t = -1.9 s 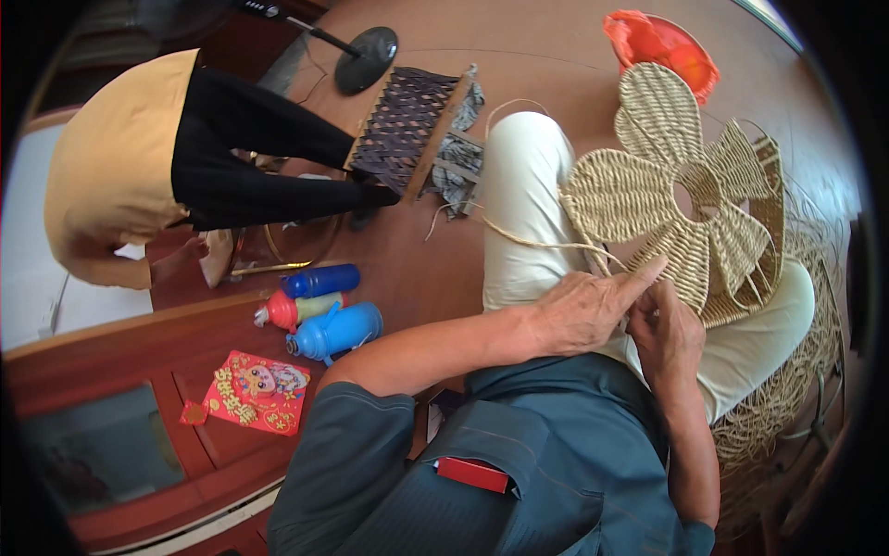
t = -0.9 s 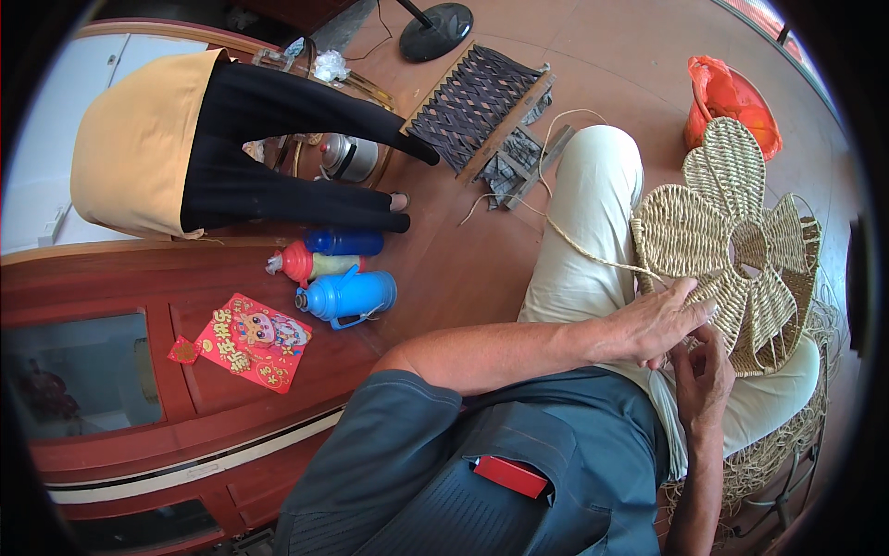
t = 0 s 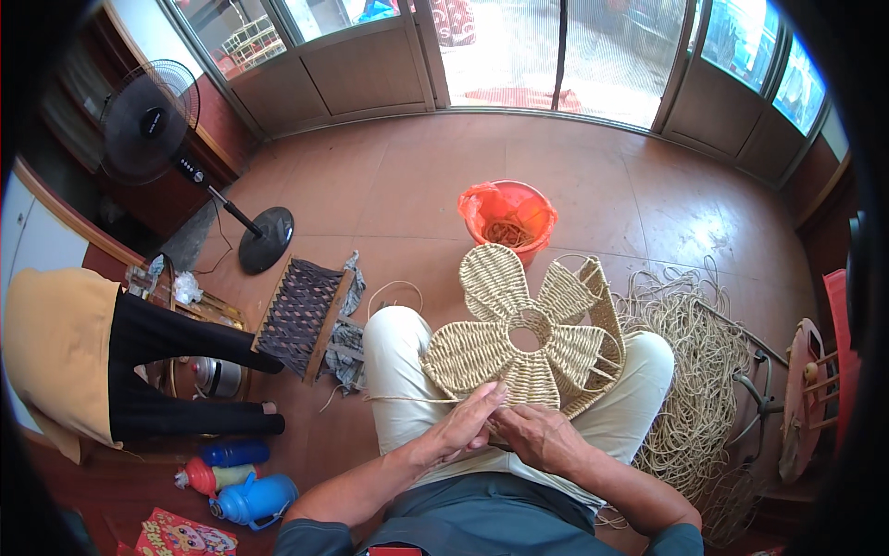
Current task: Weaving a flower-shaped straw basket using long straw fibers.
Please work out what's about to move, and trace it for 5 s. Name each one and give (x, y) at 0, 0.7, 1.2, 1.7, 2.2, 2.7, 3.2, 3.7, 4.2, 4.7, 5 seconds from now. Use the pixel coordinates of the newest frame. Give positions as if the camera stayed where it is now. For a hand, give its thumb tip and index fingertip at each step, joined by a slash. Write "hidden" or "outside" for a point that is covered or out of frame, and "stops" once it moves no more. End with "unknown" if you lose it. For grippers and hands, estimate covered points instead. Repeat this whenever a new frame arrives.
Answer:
long straw strand: (417, 400) (393, 407) (506, 429) (446, 421) (421, 408) (382, 420) (437, 424) (437, 424) (437, 424) (467, 394) (455, 395)
left hand: (499, 386)/(508, 392) (517, 416)/(517, 384) (467, 406)/(478, 392) (325, 371)/(330, 374) (352, 359)/(354, 347) (503, 413)/(496, 405) (494, 391)/(489, 387) (450, 311)/(448, 313) (440, 291)/(440, 283) (427, 392)/(431, 380) (419, 400)/(425, 387)
right hand: (505, 435)/(498, 421) (525, 413)/(531, 406) (617, 382)/(616, 376) (609, 403)/(607, 402) (555, 433)/(552, 431) (581, 400)/(584, 389) (599, 392)/(604, 384) (577, 397)/(582, 390) (564, 408)/(571, 402) (551, 432)/(557, 418) (537, 436)/(537, 414)

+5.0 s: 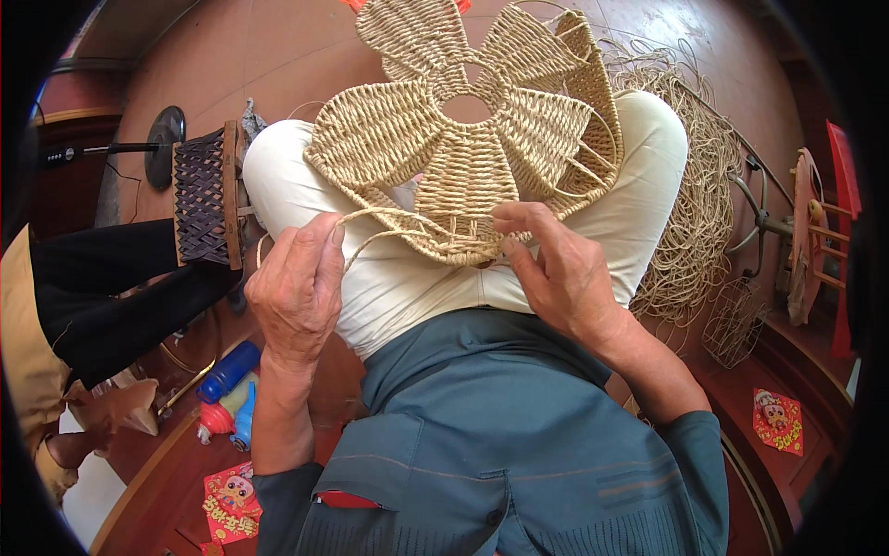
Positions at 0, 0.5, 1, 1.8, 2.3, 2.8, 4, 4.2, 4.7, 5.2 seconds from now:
flower-shaped straw basket: (465, 118) (464, 120) (467, 123) (469, 123) (492, 110) (480, 121) (464, 129) stops
long straw strand: (378, 211) (391, 237) (414, 276) (525, 240) (368, 234) (362, 225) (583, 265) (589, 267) (636, 232) (655, 194)
left hand: (335, 235)/(334, 214) (368, 258)/(367, 252) (386, 301)/(380, 308) (484, 251)/(490, 236) (579, 241)/(579, 236) (173, 212)/(180, 202) (478, 269)/(476, 247) (490, 268)/(490, 248) (516, 246)/(494, 249) (515, 245)/(493, 249)
right hand: (517, 244)/(510, 212) (504, 246)/(482, 175) (494, 239)/(474, 171) (555, 240)/(552, 201) (567, 294)/(560, 237) (678, 201)/(677, 189) (682, 225)/(680, 215) (683, 227)/(682, 217) (762, 186)/(757, 174) (742, 137)/(749, 115)

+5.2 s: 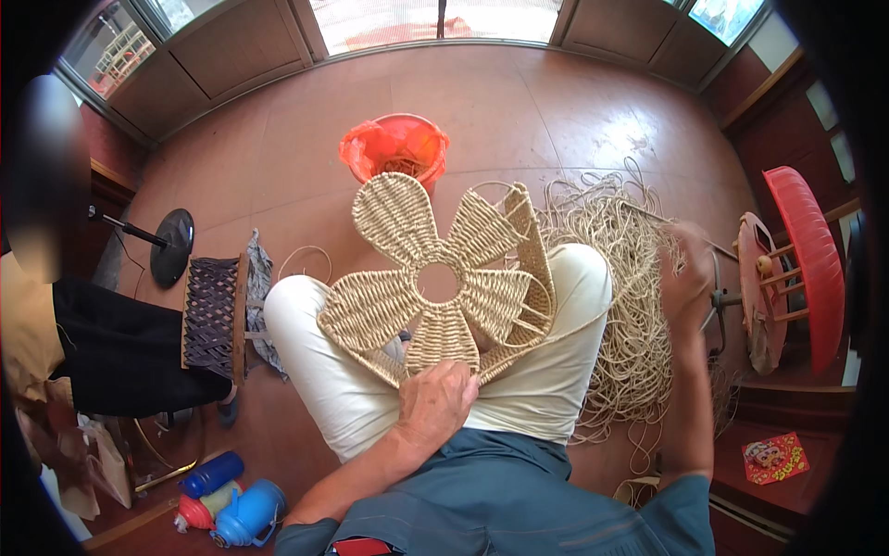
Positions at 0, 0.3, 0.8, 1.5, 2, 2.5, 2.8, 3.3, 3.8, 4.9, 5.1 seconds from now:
flower-shaped straw basket: (439, 288) (443, 286) (450, 284) (483, 252) (483, 255) (491, 258) (451, 275) (447, 285) (464, 273) (476, 261) (475, 257)
long straw strand: (590, 322) (562, 337) (556, 337) (501, 334) (501, 340) (507, 349) (529, 347) (438, 368) (436, 341) (522, 361) (520, 358)
left hand: (477, 380)/(460, 385) (479, 378)/(466, 381) (483, 377)/(470, 378) (497, 364)/(489, 358) (488, 372)/(484, 361) (485, 379)/(482, 373) (453, 399)/(446, 390) (368, 376)/(375, 366) (420, 284)/(414, 281) (449, 379)/(423, 319) (446, 366)/(418, 314)
right hand: (663, 251)/(666, 231) (505, 383)/(497, 370) (494, 385)/(488, 363) (516, 374)/(494, 311) (508, 373)/(501, 305) (501, 371)/(510, 316) (488, 381)/(484, 342) (471, 403)/(450, 383) (454, 414)/(444, 375) (469, 396)/(458, 364) (470, 395)/(458, 366)

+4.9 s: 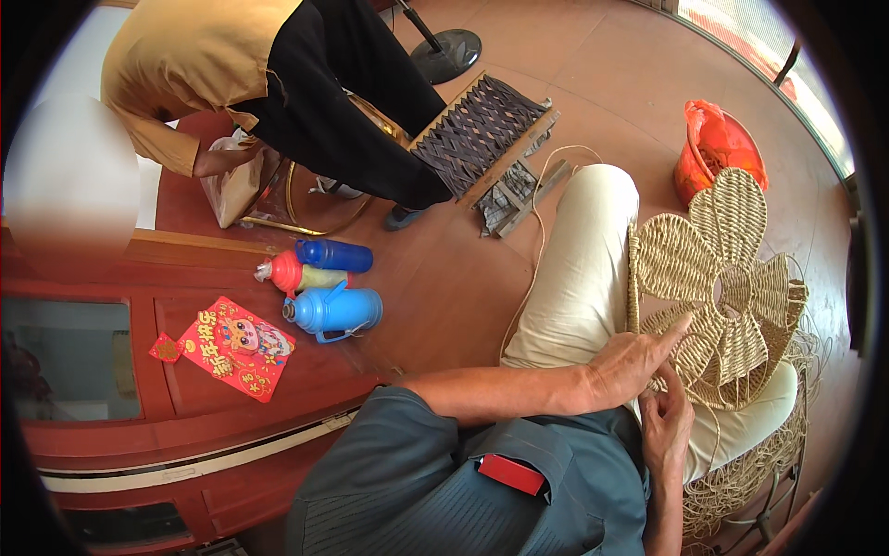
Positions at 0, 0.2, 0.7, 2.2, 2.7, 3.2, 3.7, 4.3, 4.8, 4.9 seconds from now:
flower-shaped straw basket: (722, 296) (723, 291) (710, 287) (703, 291) (701, 292) (700, 289) (702, 291) (701, 290) (705, 289) (710, 290)
long straw strand: (706, 409) (705, 405) (706, 408) (534, 185) (531, 223) (540, 238) (534, 233) (521, 241) (522, 260) (524, 261)
left hand: (648, 367)/(683, 305) (656, 355)/(679, 296) (645, 361)/(671, 314) (575, 269)/(581, 253) (607, 295)/(596, 290) (626, 325)/(616, 327) (628, 310)/(614, 305) (624, 336)/(621, 345) (618, 345)/(622, 336) (627, 342)/(643, 326)
right hand: (646, 394)/(661, 362) (647, 394)/(658, 363) (645, 390)/(653, 364) (629, 346)/(630, 355) (623, 341)/(627, 351) (623, 340)/(626, 345) (622, 341)/(626, 350) (628, 344)/(634, 346) (640, 349)/(643, 348) (645, 351)/(648, 352)

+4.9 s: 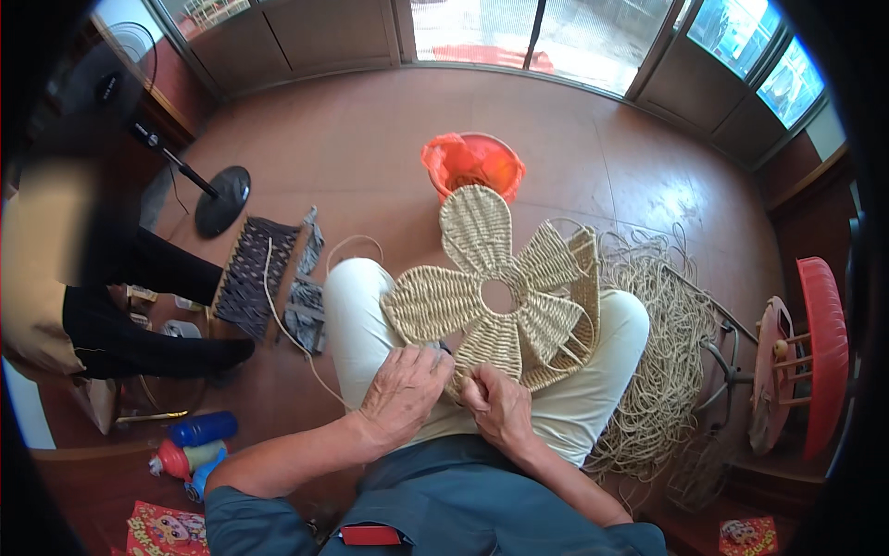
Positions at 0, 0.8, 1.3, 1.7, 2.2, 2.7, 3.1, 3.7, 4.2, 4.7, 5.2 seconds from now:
long straw strand: (320, 378) (338, 357) (346, 340) (372, 343) (374, 358) (378, 357) (397, 364) (420, 410) (372, 355) (459, 384) (340, 380)
left hand: (442, 389)/(448, 370) (209, 295)/(217, 318) (388, 365)/(395, 338) (433, 389)/(448, 345) (438, 384)/(448, 344) (428, 384)/(447, 344) (465, 405)/(485, 381) (273, 333)/(284, 327) (445, 408)/(452, 385) (440, 391)/(440, 381) (451, 388)/(451, 383)
right hand: (467, 384)/(472, 383) (454, 390)/(460, 389) (451, 383)/(463, 389) (450, 386)/(460, 387) (453, 388)/(463, 386) (459, 387)/(468, 387) (475, 418)/(485, 417) (548, 416)/(541, 439) (493, 421)/(498, 428) (523, 395)/(532, 371) (517, 396)/(504, 360)

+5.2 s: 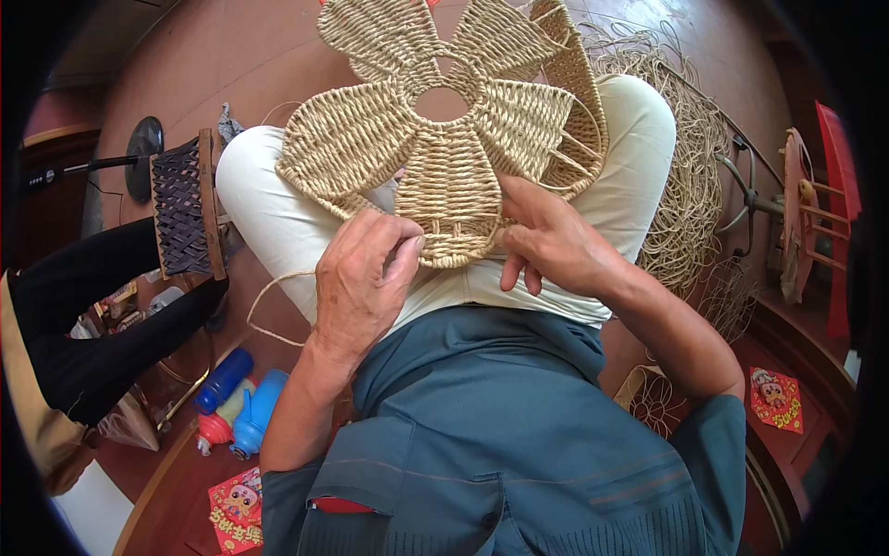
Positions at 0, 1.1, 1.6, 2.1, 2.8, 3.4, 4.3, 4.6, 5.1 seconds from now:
long straw strand: (264, 292) (295, 271) (376, 222) (534, 289) (557, 263) (616, 218) (605, 188) (605, 193) (600, 193)
left hand: (412, 243)/(409, 237) (470, 238)/(476, 225) (135, 191)/(144, 182) (364, 250)/(366, 227) (449, 274)/(448, 243) (487, 236)/(471, 241) (497, 232)/(476, 243) (494, 231)/(476, 243) (475, 238)/(474, 228)
right hand: (508, 234)/(479, 185) (507, 240)/(482, 196) (547, 240)/(525, 173) (625, 242)/(616, 233) (643, 218)/(642, 213) (752, 168)/(742, 150) (532, 234)/(512, 182) (528, 239)/(505, 167) (514, 242)/(493, 228)

